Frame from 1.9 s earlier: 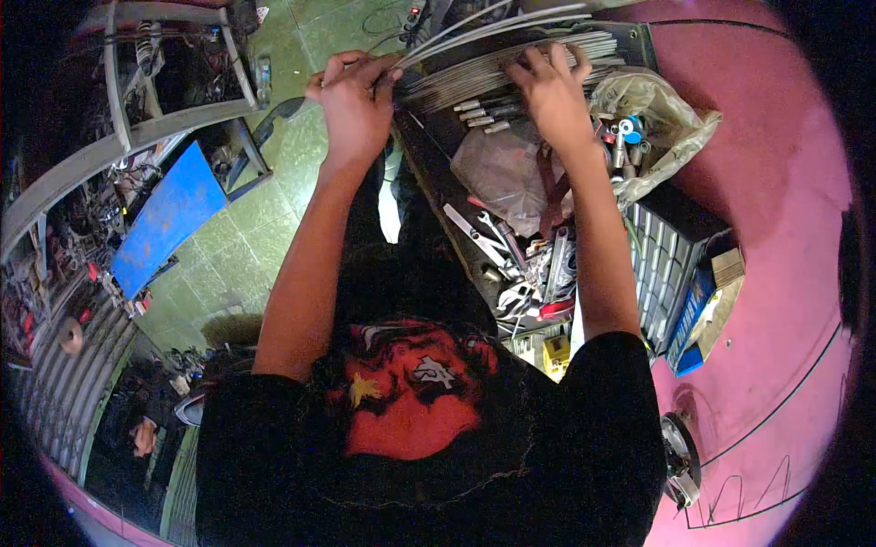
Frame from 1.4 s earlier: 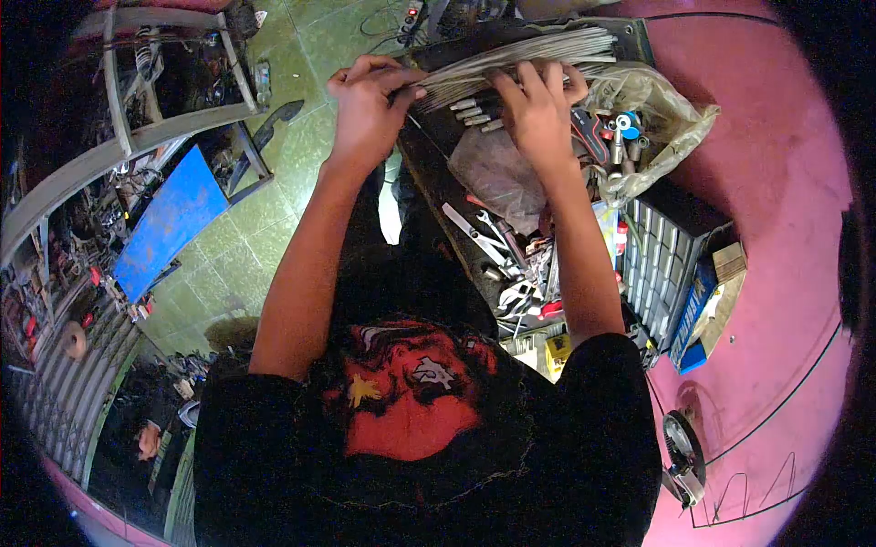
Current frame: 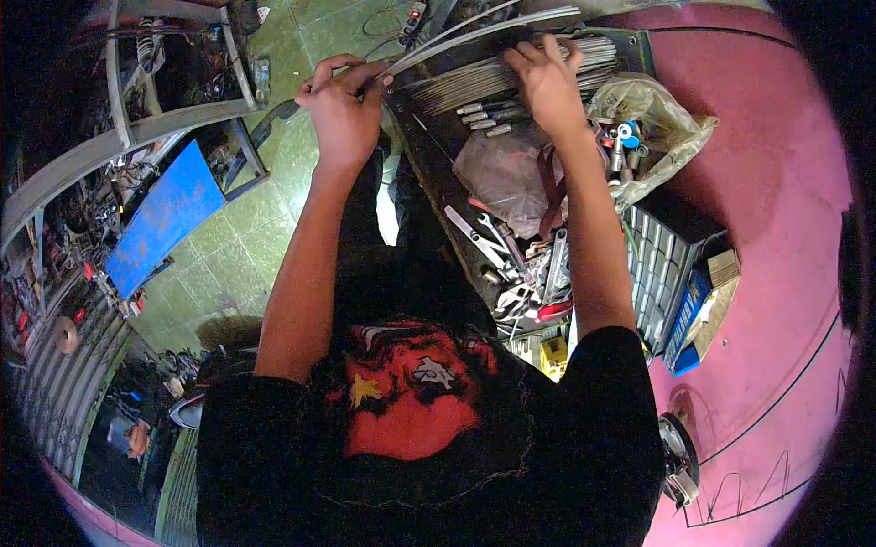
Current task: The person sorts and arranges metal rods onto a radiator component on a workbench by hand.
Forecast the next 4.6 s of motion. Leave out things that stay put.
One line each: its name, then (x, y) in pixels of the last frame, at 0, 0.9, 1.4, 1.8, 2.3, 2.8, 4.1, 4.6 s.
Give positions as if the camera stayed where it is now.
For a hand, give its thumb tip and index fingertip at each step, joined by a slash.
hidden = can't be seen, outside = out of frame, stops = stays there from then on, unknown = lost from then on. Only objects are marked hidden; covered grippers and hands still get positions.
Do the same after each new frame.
small bunch of thin metal rods: (465, 36) (507, 81) (522, 101) (531, 103) (529, 108) (554, 171) (542, 356) (499, 387)
left hand: (385, 79)/(385, 67) (435, 112)/(436, 96) (450, 134)/(451, 119) (450, 140)/(456, 124) (454, 142)/(456, 120) (473, 206)/(479, 189) (530, 364)/(559, 376) (502, 356)/(514, 361)
right hand: (526, 70)/(508, 53) (520, 113)/(513, 96) (491, 121)/(504, 124) (483, 109)/(499, 125) (488, 110)/(501, 124) (514, 172)/(520, 179) (521, 371)/(523, 371) (492, 392)/(496, 388)

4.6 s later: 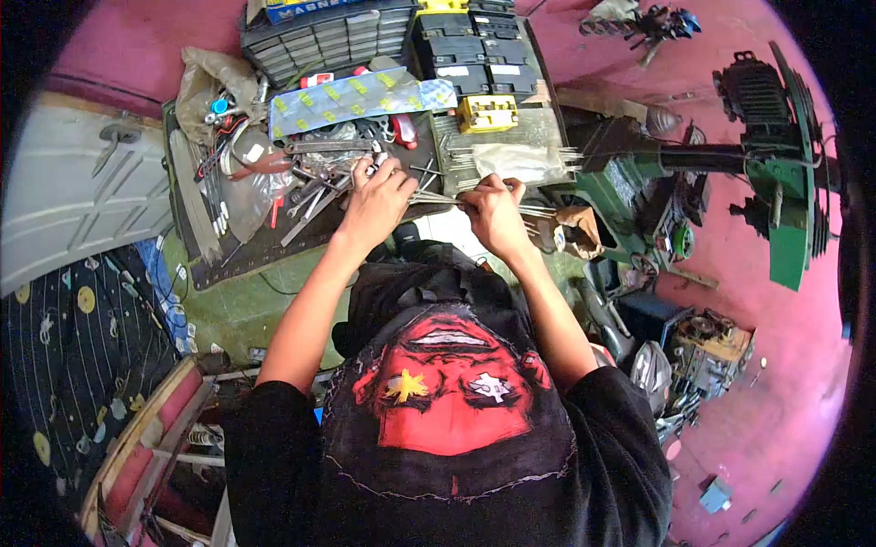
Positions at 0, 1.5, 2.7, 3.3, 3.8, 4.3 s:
small bunch of thin metal rods: (454, 201) (611, 178) (605, 195) (599, 188) (598, 164) (590, 164)
left hand: (403, 200)/(410, 185) (562, 166)/(574, 146) (555, 157)/(557, 151) (560, 163)/(565, 158) (553, 160)/(558, 154) (550, 167)/(548, 160)
right hand: (464, 209)/(461, 203) (632, 198)/(628, 189) (616, 214)/(612, 206) (613, 205)/(608, 197) (610, 174)/(607, 170) (603, 176)/(599, 170)

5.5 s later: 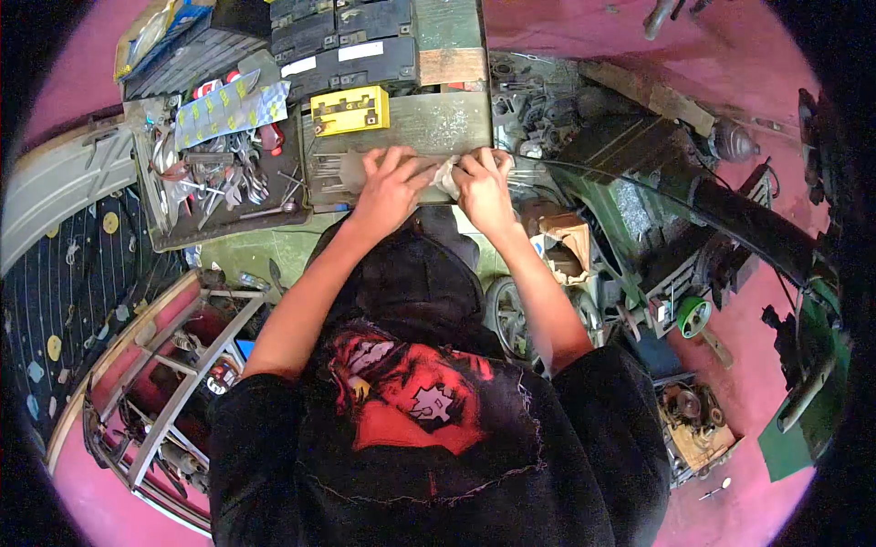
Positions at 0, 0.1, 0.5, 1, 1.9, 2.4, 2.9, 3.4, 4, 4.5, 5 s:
left hand: (419, 189)/(434, 169) (420, 189)/(437, 168) (418, 188)/(428, 158) (397, 198)/(395, 156) (200, 262)/(191, 254) (172, 265)/(162, 260) (154, 224)/(153, 218) (157, 219)/(156, 214) (153, 216)/(152, 214) (157, 217)/(156, 213) (157, 211)/(157, 210)
right hand: (460, 184)/(456, 176) (454, 184)/(452, 177) (447, 185)/(443, 174) (491, 180)/(490, 166) (294, 206)/(284, 196) (179, 237)/(174, 231) (141, 191)/(142, 192) (148, 183)/(147, 188) (145, 183)/(143, 190) (142, 190)/(140, 190) (145, 183)/(143, 181)

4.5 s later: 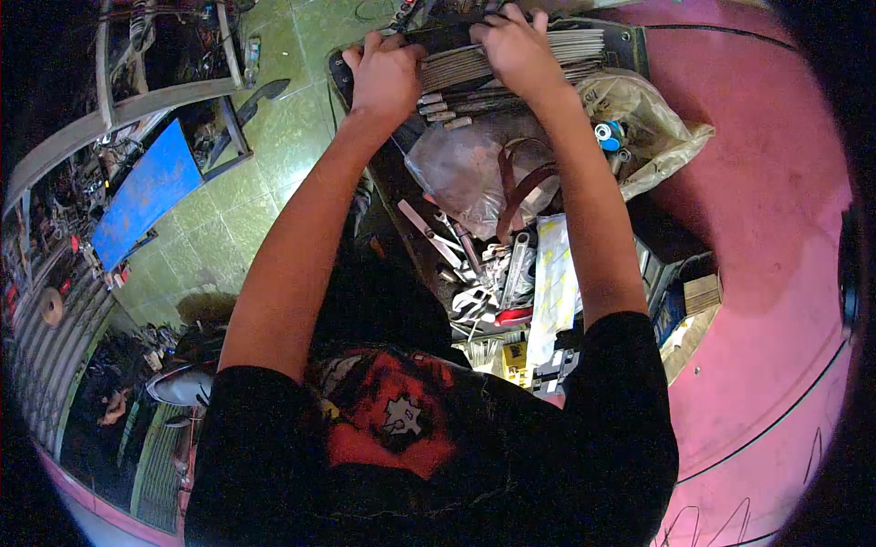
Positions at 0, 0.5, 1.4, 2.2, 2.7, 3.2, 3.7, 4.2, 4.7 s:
small bunch of thin metal rods: hidden hidden hidden hidden hidden (471, 63) (490, 113) (468, 176) (469, 247)
left hand: (411, 68)/(418, 56) (423, 65)/(423, 56) (419, 61)/(418, 54) (425, 64)/(421, 54) (415, 58)/(420, 49) (422, 92)/(418, 85) (408, 165)/(410, 157) (404, 252)/(400, 251) (422, 297)/(420, 302)
right hand: (483, 43)/(482, 30) (492, 42)/(497, 37) (495, 35)/(499, 26) (493, 33)/(500, 30) (507, 40)/(510, 34) (511, 71)/(497, 56) (459, 147)/(463, 160) (432, 196)/(443, 208) (430, 288)/(441, 288)

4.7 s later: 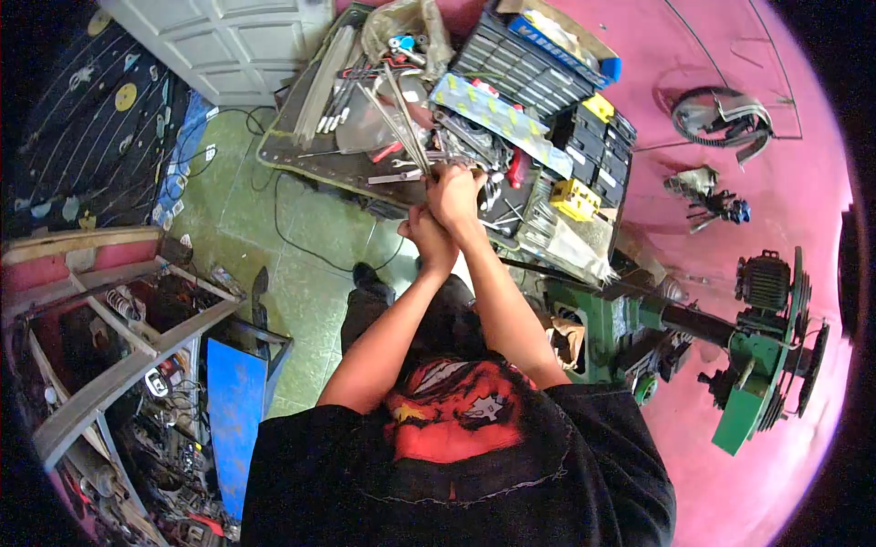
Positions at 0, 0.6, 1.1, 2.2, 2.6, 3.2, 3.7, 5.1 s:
small bunch of thin metal rods: (411, 139) (575, 244) (631, 296) (616, 276) (599, 262) (592, 258) hidden hidden
left hand: (440, 207)/(442, 210) (564, 233)/(580, 218) (611, 274)/(613, 272) (607, 272)/(613, 269) (593, 262)/(596, 258) (589, 260)/(592, 247) (546, 261)/(551, 236) (292, 133)/(292, 125)
right hand: (424, 180)/(432, 177) (587, 255)/(586, 256) (641, 315)/(640, 308) (618, 282)/(615, 278) (600, 269)/(598, 267) (594, 268)/(595, 263) (596, 276)/(606, 261) (338, 83)/(327, 82)

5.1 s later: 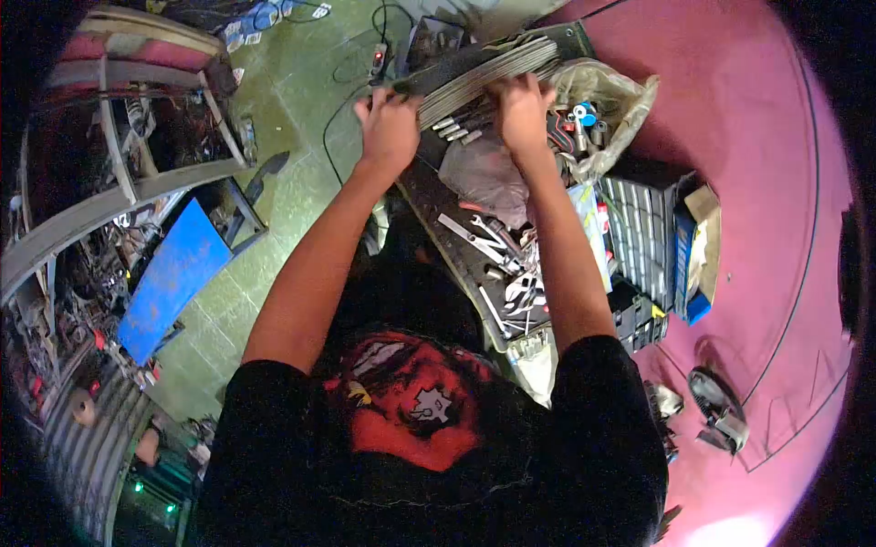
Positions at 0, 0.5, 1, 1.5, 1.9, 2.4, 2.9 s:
left hand: (411, 114)/(418, 102) (431, 93)/(436, 90) stops
right hand: (498, 101)/(489, 89) (482, 64)/(475, 66) (483, 66)/(472, 63) (485, 71)/(478, 68) (480, 71)/(472, 66) stops

